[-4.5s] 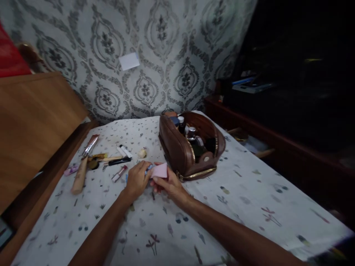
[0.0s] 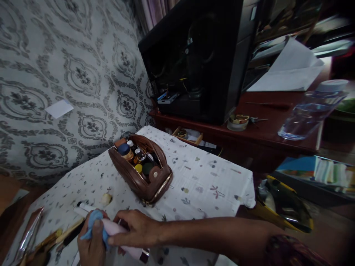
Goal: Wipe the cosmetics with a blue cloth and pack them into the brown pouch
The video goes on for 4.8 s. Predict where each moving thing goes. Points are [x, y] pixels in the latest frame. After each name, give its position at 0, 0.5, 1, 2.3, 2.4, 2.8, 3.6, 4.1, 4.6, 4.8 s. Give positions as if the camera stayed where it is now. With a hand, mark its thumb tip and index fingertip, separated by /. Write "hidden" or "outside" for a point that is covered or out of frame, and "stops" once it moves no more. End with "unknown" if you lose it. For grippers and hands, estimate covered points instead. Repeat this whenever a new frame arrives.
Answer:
blue cloth: [95, 226] [119, 207] [123, 179] [127, 180] [127, 180] [127, 180] [116, 190] [95, 213] [75, 230] [54, 236]
pale pink tube: [124, 239] [152, 219] [160, 209] [124, 156] [124, 155] stops
left hand: [99, 215]/[103, 221] [108, 188]/[115, 191] [118, 165]/[121, 181] [126, 177]/[128, 166] [126, 178]/[128, 166] [126, 178]/[128, 167] [115, 186]/[116, 180] [94, 203]/[95, 202] [73, 216]/[78, 218] [49, 224]/[53, 224]
right hand: [104, 250]/[115, 234] [131, 214]/[149, 213] [147, 199]/[143, 197] [124, 148]/[124, 152] [126, 147]/[124, 150] [128, 145]/[125, 150] [124, 142]/[122, 146] [104, 237]/[113, 238] [95, 251]/[107, 258] [97, 251]/[110, 256]

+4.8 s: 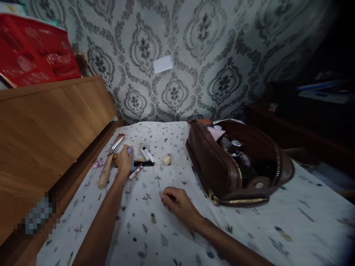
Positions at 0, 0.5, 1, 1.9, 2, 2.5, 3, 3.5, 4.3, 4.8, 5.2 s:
blue cloth: [131, 157] [117, 158] [171, 188] [157, 189] [152, 189] [152, 184] [162, 187] [158, 187] [164, 190] [164, 193] [170, 202]
shiny rose-gold tube: [116, 143] [120, 140] [180, 166] [172, 202] [170, 202] [168, 197] [170, 196] [170, 194] [186, 180] stops
left hand: [131, 147]/[132, 149] [123, 144]/[118, 148] [177, 187]/[173, 185] [164, 169]/[164, 171] [160, 166]/[158, 173] [153, 162]/[154, 165] [162, 169]/[160, 170] [158, 169]/[159, 174] [166, 173]/[166, 178] [167, 174]/[167, 184] [174, 182]/[174, 187]
right hand: [161, 194]/[167, 205] [161, 198]/[166, 207] [183, 178]/[172, 173] [171, 195]/[172, 207] [168, 199]/[170, 210] [170, 206]/[170, 204] [170, 218]/[168, 199] [171, 209]/[167, 196] [191, 185]/[187, 190] [184, 185]/[186, 188] [189, 180]/[192, 175]

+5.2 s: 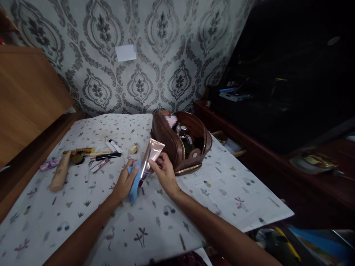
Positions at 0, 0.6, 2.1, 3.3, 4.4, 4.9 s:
blue cloth: [135, 182] [133, 178] [123, 167] [132, 174] [166, 144] [166, 144]
shiny rose-gold tube: [150, 160] [142, 167] [135, 169] [146, 163] [207, 112] [179, 116]
left hand: [138, 164]/[139, 169] [136, 163]/[134, 166] [124, 156]/[123, 153] [136, 159]/[139, 159] [167, 144]/[174, 136] [166, 145]/[174, 137]
right hand: [150, 160]/[153, 156] [139, 172]/[140, 157] [134, 183]/[133, 169] [138, 181]/[145, 161] [210, 114]/[207, 111] [181, 118]/[176, 113]

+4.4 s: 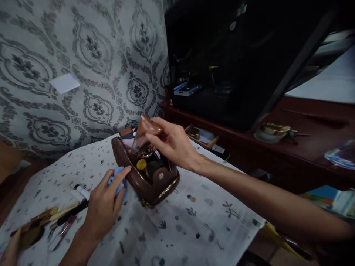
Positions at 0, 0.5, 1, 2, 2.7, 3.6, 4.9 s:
blue cloth: [120, 183] [121, 181] [122, 177] [125, 187] hidden [66, 232] [81, 228]
shiny rose-gold tube: [144, 133] [129, 139] [130, 143] [134, 143] stops
white tube with black cap: [83, 191] [83, 191] [83, 191] [83, 191] [83, 191] [94, 198] [97, 207]
slim white cosmetic stick: [77, 195] [77, 195] [77, 195] [77, 195] hidden [88, 214] [88, 236]
left hand: [120, 181]/[129, 166] [121, 182]/[130, 167] [123, 182]/[132, 166] [123, 194]/[125, 171] [70, 202]/[80, 187] [82, 223]/[84, 210] [79, 205]/[84, 210]
right hand: [147, 135]/[145, 131] [131, 141]/[126, 137] [127, 139]/[130, 142] [126, 138]/[134, 140] [108, 230]/[108, 237] [116, 228]/[115, 234] [114, 227]/[111, 229]

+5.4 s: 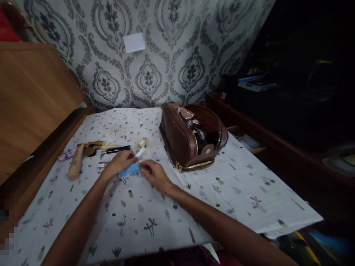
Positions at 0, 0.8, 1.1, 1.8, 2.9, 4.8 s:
blue cloth: [129, 170] [145, 174] [141, 164] [133, 155] [138, 153] hidden
white tube with black cap: [140, 153] [161, 153] [146, 152] [145, 161] [148, 160] [148, 160]
left hand: [138, 157]/[134, 160] [148, 155]/[148, 163] [142, 154]/[140, 154] [131, 151]/[135, 149] [135, 156]/[139, 147] unknown
right hand: [142, 170]/[138, 166] [150, 162]/[151, 163] [150, 165]/[153, 168] [149, 170]/[152, 173] [154, 161]/[157, 170] [155, 175]/[151, 166]

